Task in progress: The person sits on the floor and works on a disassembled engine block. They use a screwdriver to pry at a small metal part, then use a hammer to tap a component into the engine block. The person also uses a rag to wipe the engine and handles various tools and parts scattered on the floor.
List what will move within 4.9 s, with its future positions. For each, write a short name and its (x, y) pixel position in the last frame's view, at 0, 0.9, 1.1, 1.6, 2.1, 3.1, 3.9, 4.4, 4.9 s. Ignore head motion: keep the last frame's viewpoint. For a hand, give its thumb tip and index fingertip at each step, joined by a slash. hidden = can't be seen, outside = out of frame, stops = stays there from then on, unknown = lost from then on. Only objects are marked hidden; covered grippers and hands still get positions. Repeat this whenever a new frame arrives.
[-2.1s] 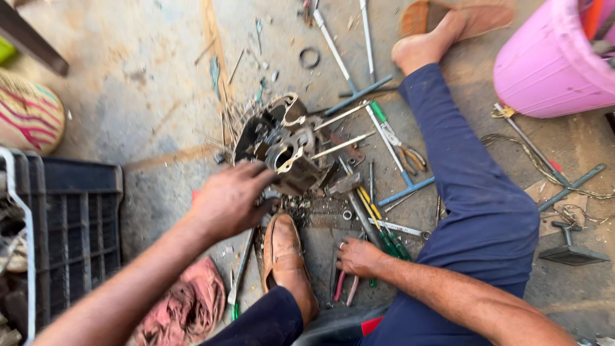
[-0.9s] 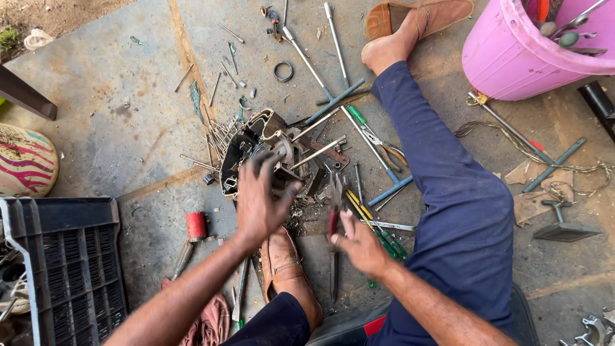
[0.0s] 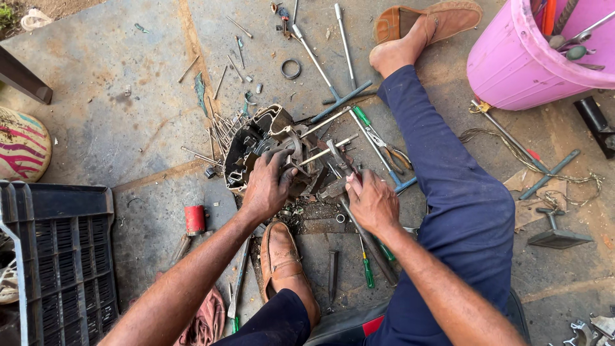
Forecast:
pliers with red and pink handles: (345, 169) (351, 174) (343, 178) (358, 177) (366, 198) (370, 206) (373, 202) (382, 216) (383, 216)
left hand: (295, 170)/(287, 150) (301, 174)/(295, 157) (302, 175)/(295, 158) (308, 181)/(302, 165) (322, 199)/(317, 176) (325, 219)/(327, 190) (326, 219)/(327, 191) (325, 221)/(327, 191) (323, 224)/(327, 192)
right hand: (351, 188)/(362, 181) (353, 184)/(359, 175) (338, 204)/(351, 197) (360, 179)/(363, 168) (362, 219)/(366, 211) (363, 226)/(368, 220) (372, 211)/(373, 203) (376, 232)/(383, 230) (375, 233)/(387, 225)

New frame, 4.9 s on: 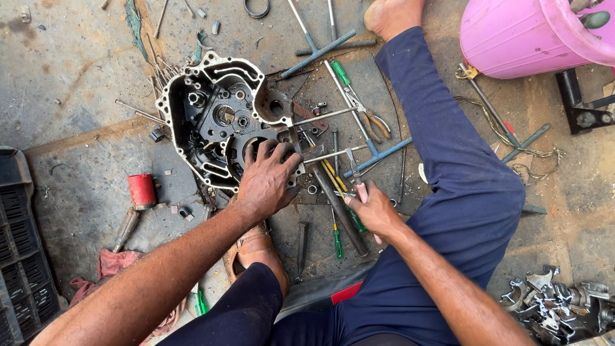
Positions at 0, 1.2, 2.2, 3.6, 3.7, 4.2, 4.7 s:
metal engine crankcase with two long studs: (227, 122) (223, 139) (202, 152) stops
pliers with red and pink handles: (357, 181) (315, 187) (296, 179) (293, 165) (287, 166) (288, 161) (288, 128)
left hand: (294, 194)/(298, 158) (261, 195)/(227, 178) (251, 202)/(210, 180) (252, 213)/(213, 188) (253, 214)/(213, 188) (254, 214)/(213, 188) (250, 218)/(212, 192)
right hand: (349, 200)/(361, 190) (324, 202)/(336, 185) (305, 185)/(303, 165) (296, 178)/(298, 139) (292, 176)/(292, 139) (295, 164)/(306, 151) (285, 111)/(290, 98)

